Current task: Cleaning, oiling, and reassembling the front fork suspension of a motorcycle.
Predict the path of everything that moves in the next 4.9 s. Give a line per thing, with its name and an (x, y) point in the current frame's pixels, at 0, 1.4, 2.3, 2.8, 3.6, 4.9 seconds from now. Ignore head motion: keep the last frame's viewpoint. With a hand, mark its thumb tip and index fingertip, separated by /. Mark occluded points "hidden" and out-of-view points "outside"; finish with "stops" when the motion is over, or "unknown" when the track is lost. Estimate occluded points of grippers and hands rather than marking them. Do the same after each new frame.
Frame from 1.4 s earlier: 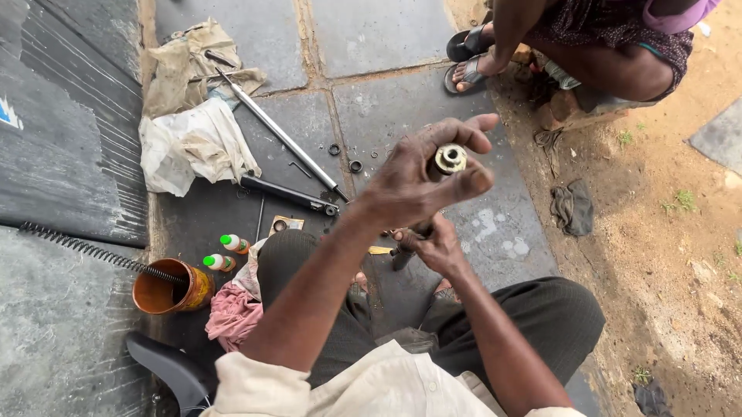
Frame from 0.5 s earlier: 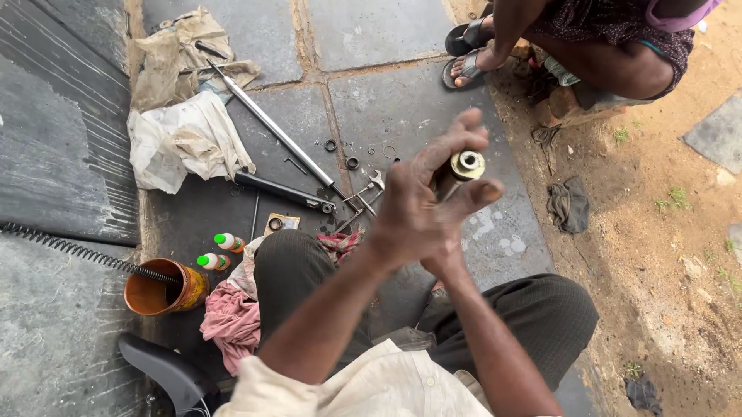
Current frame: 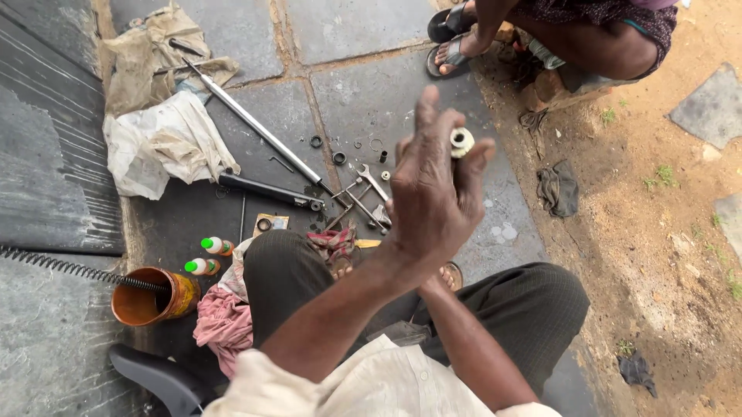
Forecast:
fork leg with chrome tube and black slider: hidden (425, 159) (407, 238) (427, 246) (402, 238) (473, 215)
brass-coloured hex fork cap: (460, 141) (433, 136) (456, 157) (466, 209) (470, 164) (492, 207)
left hand: (497, 149)/(461, 96) (461, 138)/(441, 116) (454, 158)/(455, 123) (456, 226)/(491, 210) (497, 176)/(462, 143) (503, 245)/(513, 210)
right hand: (386, 224)/(392, 202) (376, 201)/(388, 189) (393, 218)/(402, 210) (398, 257)/(405, 235) (398, 212)/(398, 215) (409, 234)/(420, 204)

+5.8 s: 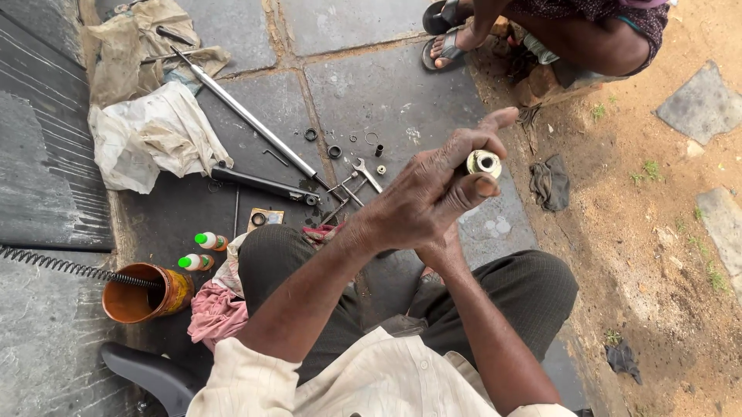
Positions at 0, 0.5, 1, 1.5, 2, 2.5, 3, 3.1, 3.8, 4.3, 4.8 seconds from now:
fork leg with chrome tube and black slider: (459, 183) (420, 179) (371, 173) (309, 167) (308, 192) (332, 148) (427, 176) (435, 182) (434, 199) (426, 205) (450, 227)
brass-coloured hex fork cap: (485, 164) (470, 196) (471, 138) (248, 117) (282, 142) (313, 164) (436, 157) (444, 162) (485, 155) (484, 158) hidden
large silver open-ended spanner: (370, 177) (370, 177) (370, 177) (370, 177) (350, 154) (370, 112) (562, 146) (577, 159) (589, 214) (607, 212) (550, 180)
left hand: (492, 190)/(500, 156) (513, 214)/(496, 218) (506, 125)/(498, 149) (275, 117)/(290, 120) (257, 229)/(242, 256) (359, 156)/(334, 144) (473, 159)/(457, 155) (479, 159)/(467, 153) (508, 176)/(484, 140) (505, 153)/(495, 140) (483, 212)/(474, 205)
right hand: (402, 225)/(419, 198) (393, 251)/(398, 225) (389, 210)/(395, 213) (411, 226)/(418, 231) (380, 216)/(390, 210) (405, 163)/(404, 164) (544, 167)/(545, 164) (543, 171)/(532, 178) (532, 205)/(536, 204) (542, 204)/(543, 202) (525, 179)/(525, 179)

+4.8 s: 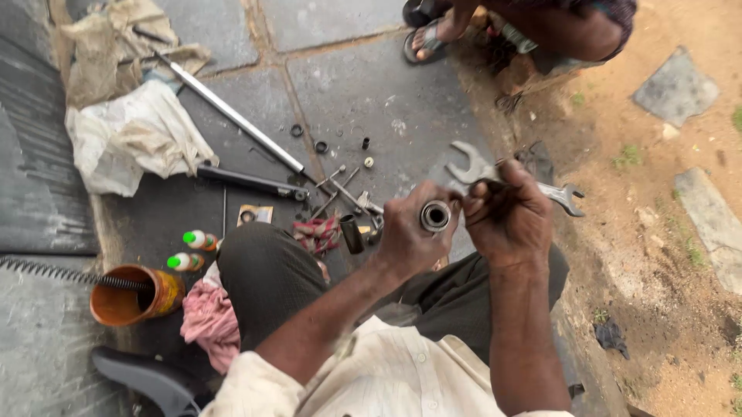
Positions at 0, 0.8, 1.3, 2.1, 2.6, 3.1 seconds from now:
fork leg with chrome tube and black slider: (427, 226) hidden hidden (423, 264) (418, 252) (450, 265)
brass-coloured hex fork cap: hidden hidden outside (307, 326) hidden hidden
large silver open-ended spanner: (516, 183) hidden hidden (348, 258) hidden hidden
left hand: (460, 206)/(450, 200) (347, 285)/(320, 242) outside (311, 325)/(311, 321) (340, 239)/(341, 234) (357, 273)/(354, 265)
right hand: (501, 166)/(501, 166) (455, 210)/(440, 215) unknown

